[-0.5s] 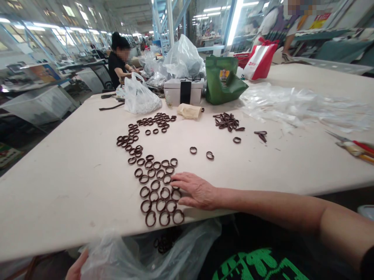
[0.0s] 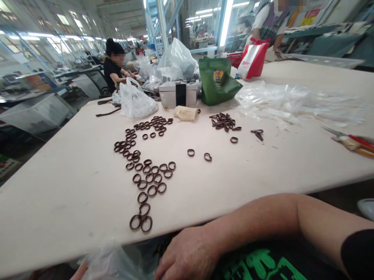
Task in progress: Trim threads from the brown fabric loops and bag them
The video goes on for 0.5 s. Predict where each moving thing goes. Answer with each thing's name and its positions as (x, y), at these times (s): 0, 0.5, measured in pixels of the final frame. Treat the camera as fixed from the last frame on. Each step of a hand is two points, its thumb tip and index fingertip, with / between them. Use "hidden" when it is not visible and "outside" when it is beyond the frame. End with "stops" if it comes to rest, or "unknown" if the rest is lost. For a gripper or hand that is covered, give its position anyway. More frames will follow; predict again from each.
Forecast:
right hand: outside (173, 176)/(169, 172)

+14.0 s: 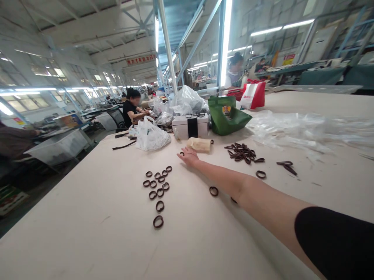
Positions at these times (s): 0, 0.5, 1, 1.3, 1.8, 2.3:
bunch of brown fabric loops: (158, 187) (154, 185) (157, 224) outside outside outside
right hand: (175, 154)/(176, 150) (142, 181)/(142, 173) (145, 219)/(142, 212) (146, 273)/(142, 260) outside outside

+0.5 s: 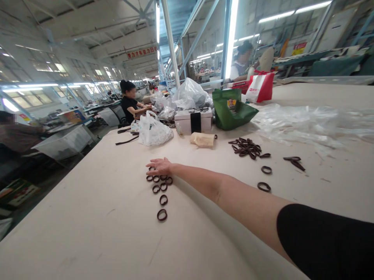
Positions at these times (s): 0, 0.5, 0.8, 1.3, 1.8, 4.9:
bunch of brown fabric loops: (159, 180) (162, 218) (161, 275) outside outside hidden
right hand: (147, 176)/(147, 168) (150, 212)/(147, 206) (153, 264)/(148, 252) outside outside outside

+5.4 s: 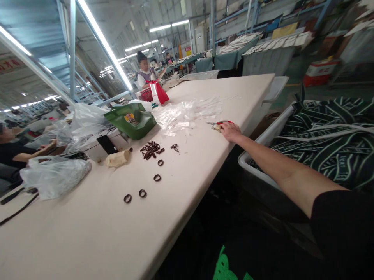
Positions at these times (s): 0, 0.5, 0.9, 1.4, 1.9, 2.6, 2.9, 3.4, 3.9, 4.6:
red and yellow scissors: (221, 126) (222, 125) (227, 131) (230, 140) (218, 154) (214, 170) (214, 170) (214, 171) (221, 135) (204, 155)
brown fabric loop: (157, 178) (157, 178) (158, 172) (160, 166) (167, 169) (182, 179) (186, 178) (191, 179) (163, 186) (174, 179)
right hand: (220, 129)/(219, 127) (221, 128)/(224, 127) (226, 135)/(231, 133) (227, 145)/(229, 142) (212, 163)/(213, 161) (212, 177)/(208, 169) (212, 176)/(208, 168) (216, 176)/(210, 169) (221, 136)/(221, 134) (201, 165)/(201, 162)

